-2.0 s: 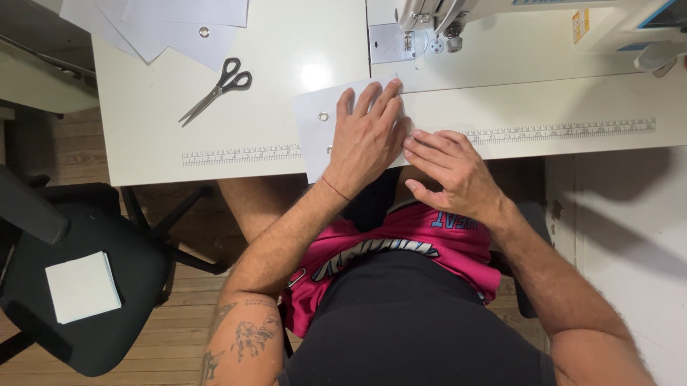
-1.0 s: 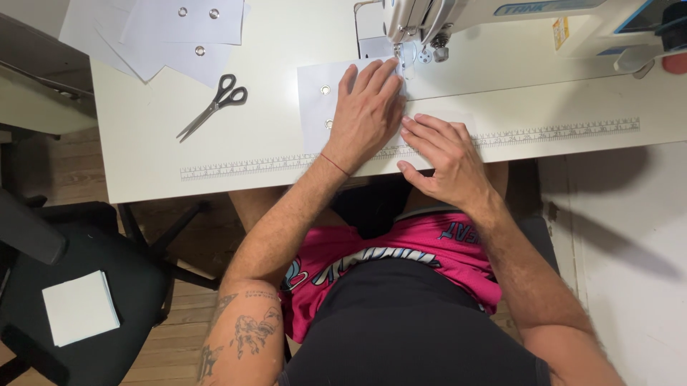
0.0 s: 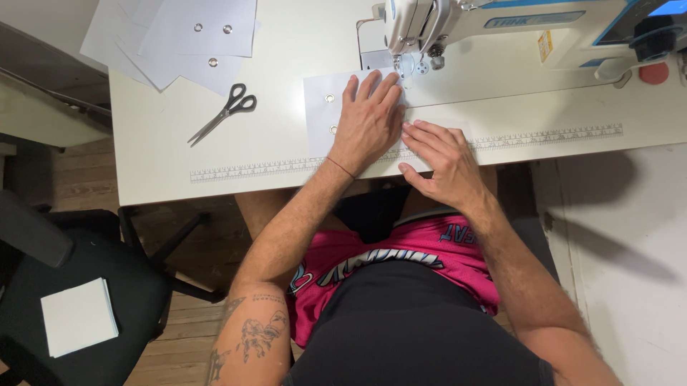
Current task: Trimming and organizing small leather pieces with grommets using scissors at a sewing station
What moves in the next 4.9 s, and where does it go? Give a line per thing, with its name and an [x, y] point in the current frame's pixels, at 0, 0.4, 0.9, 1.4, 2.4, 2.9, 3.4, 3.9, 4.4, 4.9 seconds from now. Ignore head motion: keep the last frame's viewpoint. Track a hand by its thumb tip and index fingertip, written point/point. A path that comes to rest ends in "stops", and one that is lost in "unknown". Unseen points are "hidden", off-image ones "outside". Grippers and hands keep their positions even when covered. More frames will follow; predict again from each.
white square piece with metal grommets: [355, 116] [355, 113] [355, 113] [357, 114] [357, 115] [356, 111] [355, 109] [356, 107] [354, 101] [352, 97]
left hand: [401, 106]/[397, 92] [400, 104]/[396, 93] [403, 104]/[398, 91] [403, 106]/[399, 91] [404, 106]/[400, 92] [405, 103]/[399, 91] [407, 105]/[400, 93] [406, 103]/[400, 88] [401, 95]/[389, 59] [402, 93]/[390, 67]
right hand: [401, 163]/[401, 137] [401, 164]/[401, 135] [401, 163]/[402, 134] [402, 164]/[403, 135] [400, 164]/[404, 134] [511, 97]/[551, 67] [540, 103]/[596, 76] [421, 162]/[437, 122] [379, 182]/[394, 130] [415, 138]/[419, 117]

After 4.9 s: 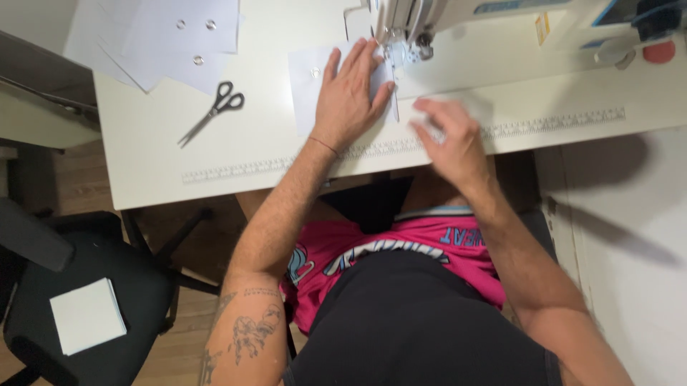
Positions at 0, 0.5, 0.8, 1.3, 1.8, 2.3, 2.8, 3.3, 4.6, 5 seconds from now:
white square piece with metal grommets: [342, 89] [342, 87] [341, 85] [341, 85] [343, 84] [343, 84] [341, 83] [340, 81] [339, 73] [337, 69]
left hand: [393, 83]/[381, 55] [387, 81]/[380, 55] [390, 81]/[381, 56] [391, 84]/[379, 43] [391, 83]/[379, 41] [392, 83]/[379, 41] [391, 83]/[379, 41] [391, 81]/[378, 39] [389, 73]/[376, 33] [388, 70]/[372, 29]
right hand: [407, 130]/[411, 108] [397, 108]/[400, 120] [396, 107]/[404, 125] [394, 116]/[399, 121] [405, 128]/[392, 117] [412, 129]/[392, 117] [415, 129]/[392, 116] [411, 126]/[392, 114] [410, 113]/[393, 105] [406, 120]/[393, 99]

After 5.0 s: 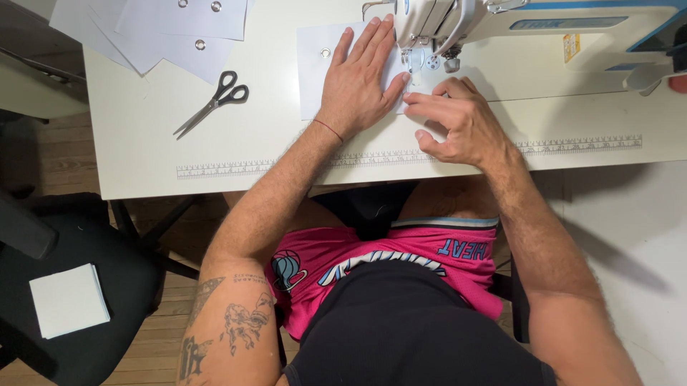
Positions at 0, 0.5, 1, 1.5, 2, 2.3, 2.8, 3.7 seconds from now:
white square piece with metal grommets: [352, 70] [352, 67] [351, 65] [350, 59] [349, 52] [349, 49] [348, 39] [350, 26]
left hand: [406, 75]/[393, 30] [407, 72]/[393, 24] [406, 70]/[393, 19] [403, 68]/[393, 16] [401, 70]/[398, 24] [396, 77]/[399, 23] [397, 69]/[400, 13] [397, 55]/outside
right hand: [420, 131]/[408, 108] [405, 134]/[407, 106] [405, 133]/[407, 104] [405, 130]/[409, 99] [407, 127]/[408, 93] [406, 124]/[409, 88] [404, 120]/[408, 81] [433, 104]/[442, 65]

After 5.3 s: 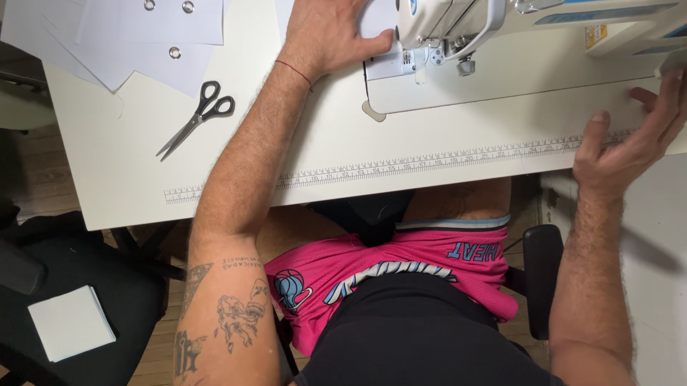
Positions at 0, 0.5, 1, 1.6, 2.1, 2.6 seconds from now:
white square piece with metal grommets: hidden hidden [332, 24] [333, 22] [304, 29] [295, 101]
right hand: [606, 109]/[670, 71] [618, 112]/[638, 81] [613, 123]/[683, 88] [595, 115]/[679, 68] [594, 115]/[684, 79] [593, 121]/[670, 84]

